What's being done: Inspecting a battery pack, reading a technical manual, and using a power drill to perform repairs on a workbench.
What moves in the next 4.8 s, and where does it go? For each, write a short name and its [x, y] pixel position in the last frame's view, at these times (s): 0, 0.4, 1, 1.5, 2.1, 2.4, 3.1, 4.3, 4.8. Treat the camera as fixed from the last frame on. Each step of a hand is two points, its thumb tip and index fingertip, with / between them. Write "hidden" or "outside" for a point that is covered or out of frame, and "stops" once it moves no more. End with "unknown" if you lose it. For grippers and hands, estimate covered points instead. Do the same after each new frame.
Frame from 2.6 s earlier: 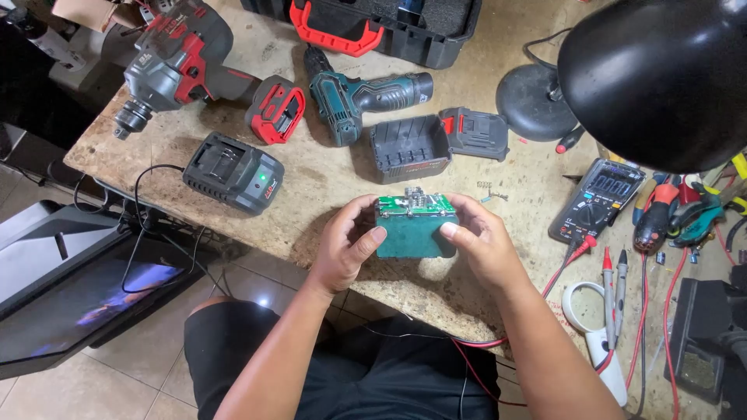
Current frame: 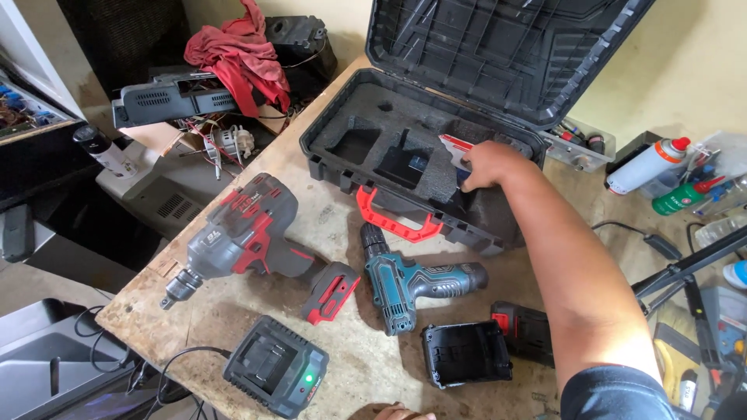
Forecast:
dark grey foam insert: [414, 146] [414, 149] [406, 133] [437, 103] [435, 96] [420, 89] [416, 106] [406, 145] [416, 154]
blue-covered instruction manual: hidden hidden hidden hidden hidden [487, 140] [489, 147] [537, 174] [464, 247]
clear plastic bag with red strip: [458, 149] [457, 143] [459, 134] [493, 130] hidden hidden hidden [472, 170] [472, 170]
right hand: [463, 188]/[468, 166] [460, 179]/[470, 169] [475, 143]/[480, 154] [501, 146]/[493, 160] [491, 160]/[492, 158] [490, 159]/[487, 160] [517, 160]/[513, 162] [574, 174]/[567, 173] [458, 305]/[457, 295]

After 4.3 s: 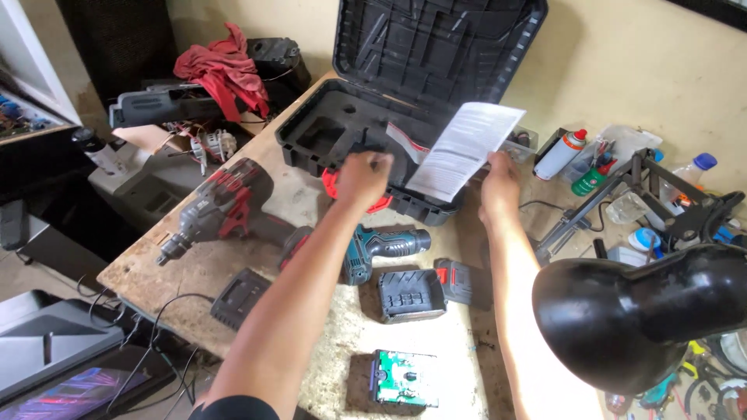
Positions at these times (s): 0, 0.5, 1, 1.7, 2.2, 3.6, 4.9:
blue-covered instruction manual: [465, 152] [393, 185] [444, 317] [474, 364] [461, 291] [432, 282] [465, 281]
left hand: [399, 166]/[394, 169] [394, 210]/[389, 191] [441, 307]/[441, 298] [449, 323]/[452, 319] [452, 312]/[440, 295] [381, 274]/[372, 281] [429, 265]/[421, 266]
right hand: [489, 149]/[488, 151] [395, 235]/[393, 226] [433, 354]/[462, 298] [494, 390]/[489, 390] [505, 317]/[498, 317] [500, 295]/[502, 300] [528, 317]/[536, 299]

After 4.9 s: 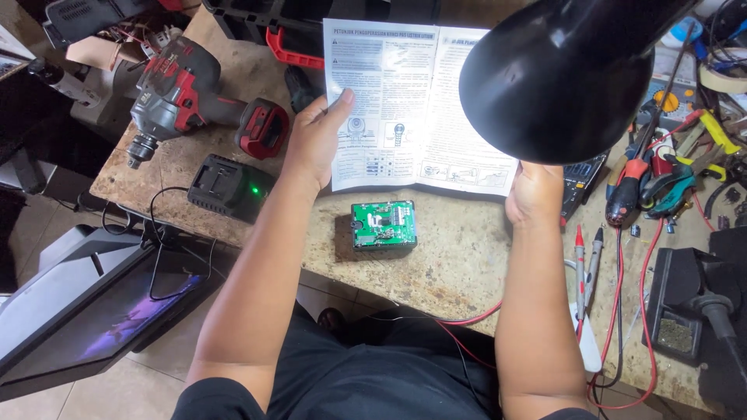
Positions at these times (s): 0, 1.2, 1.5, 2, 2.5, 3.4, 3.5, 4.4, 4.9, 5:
blue-covered instruction manual: [426, 107] [426, 110] [424, 105] [428, 127] [423, 109] [396, 115] [408, 113] [411, 123] [427, 119] [425, 118]
left hand: [363, 84]/[366, 96] [361, 84]/[363, 97] [360, 87]/[361, 95] [443, 145]/[428, 121] [369, 106]/[363, 117] [368, 107]/[373, 108] [370, 120]/[381, 119] [365, 114]/[356, 124] [421, 111]/[413, 121] [407, 108]/[404, 114]
right hand: [509, 138]/[520, 117] [507, 138]/[524, 117] [499, 139]/[514, 117] [435, 160]/[453, 165] [481, 138]/[473, 120] [398, 186]/[401, 158] [391, 186]/[399, 151] [481, 143]/[475, 127] [412, 158]/[434, 126] [448, 150]/[459, 142]

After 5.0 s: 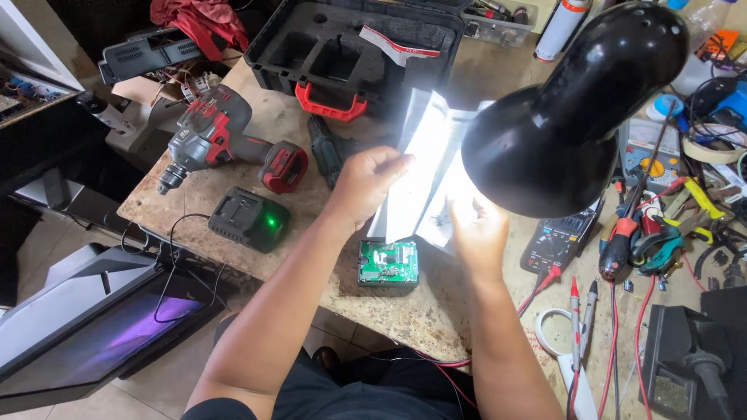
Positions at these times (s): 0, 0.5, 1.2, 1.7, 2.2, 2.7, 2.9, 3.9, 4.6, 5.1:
blue-covered instruction manual: [432, 169] [418, 155] [414, 159] [411, 158] [408, 159] [408, 161] [408, 161] [401, 158] [441, 185] [440, 186]
left hand: [416, 160]/[413, 165] [341, 145]/[339, 151] [346, 171]/[344, 172] [336, 175]/[336, 178] [331, 173]/[331, 178] [333, 172]/[334, 177] [332, 173]/[334, 179] [334, 173]/[334, 171] [391, 81]/[390, 72] [394, 88]/[366, 33]
right hand: [451, 199]/[461, 191] [492, 179]/[503, 163] [477, 178]/[481, 172] [482, 178]/[480, 172] [477, 177]/[481, 166] [474, 177]/[483, 162] [475, 179]/[482, 165] [486, 180]/[479, 176] [467, 202]/[487, 181] [467, 201]/[475, 183]

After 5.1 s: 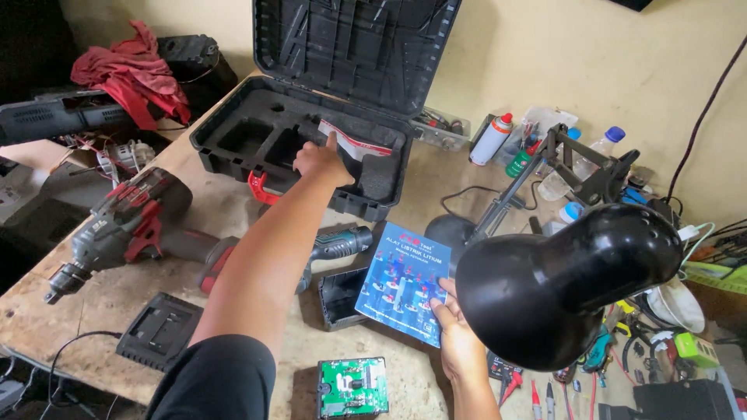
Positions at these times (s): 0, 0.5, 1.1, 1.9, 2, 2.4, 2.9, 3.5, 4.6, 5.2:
dark grey foam insert: [303, 138] [308, 134] [328, 74] [310, 131] [305, 137] [365, 187] stops
blue-covered instruction manual: [405, 283] [416, 279] [364, 218] hidden hidden hidden hidden hidden hidden hidden
clear plastic bag with red strip: [354, 141] [331, 117] [296, 66] [336, 117] [339, 122] [353, 141] [381, 137] hidden hidden hidden
black plastic battery casing shell: [342, 299] [342, 299] [342, 299] [342, 299] [342, 299] [342, 299] [342, 299] [342, 299] [359, 302] [362, 303]
left hand: [357, 183]/[330, 129] [348, 141]/[328, 134] [317, 84]/[299, 68] [349, 138]/[329, 115] [352, 148]/[326, 119] [359, 173]/[323, 131] [345, 136]/[327, 116] [303, 319]/[292, 281] outside/[323, 357] [330, 414]/[328, 360]
right hand: [434, 301]/[439, 281] [444, 299]/[449, 280] [402, 229]/[407, 206] [389, 224]/[398, 213] [384, 232]/[393, 219] [373, 260]/[382, 242] [426, 372]/[430, 347] outside [391, 320]/[386, 261] [383, 328]/[375, 276]

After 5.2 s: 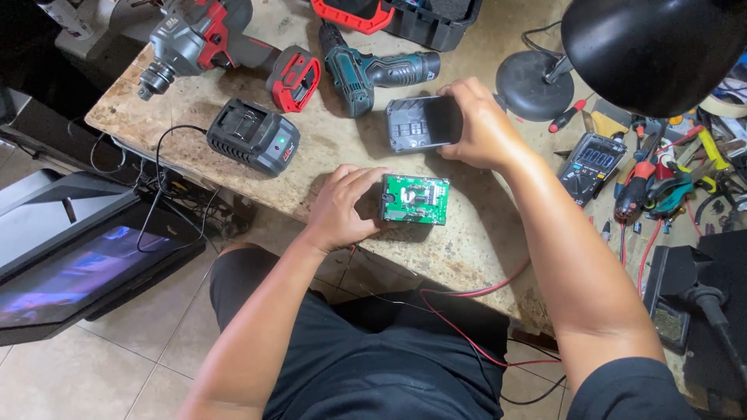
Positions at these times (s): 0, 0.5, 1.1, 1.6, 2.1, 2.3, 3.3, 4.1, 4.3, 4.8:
battery cell pack with green circuit board: [414, 199] [414, 203] [417, 208] [410, 205] [431, 129] [414, 134] [411, 163] stops
black plastic battery casing shell: [424, 123] [431, 126] [420, 148] [415, 147] [398, 159] [401, 159] [416, 163] [415, 177] [416, 178] [402, 182]
left hand: [388, 218]/[389, 170] [389, 229]/[388, 176] [372, 224]/[390, 183] [385, 229]/[390, 179] [401, 196]/[364, 112] [398, 194]/[368, 116] [402, 191]/[383, 118] [400, 205]/[386, 136] [401, 199]/[384, 138] [375, 179]/[377, 157]
right hand: [443, 151]/[441, 95] [450, 153]/[453, 97] [445, 175]/[438, 121] [423, 237]/[413, 174] [444, 168]/[441, 100] [430, 165]/[421, 110] [470, 134]/[485, 95] [482, 153]/[483, 147] [475, 126]/[479, 122] [388, 160]/[389, 153]

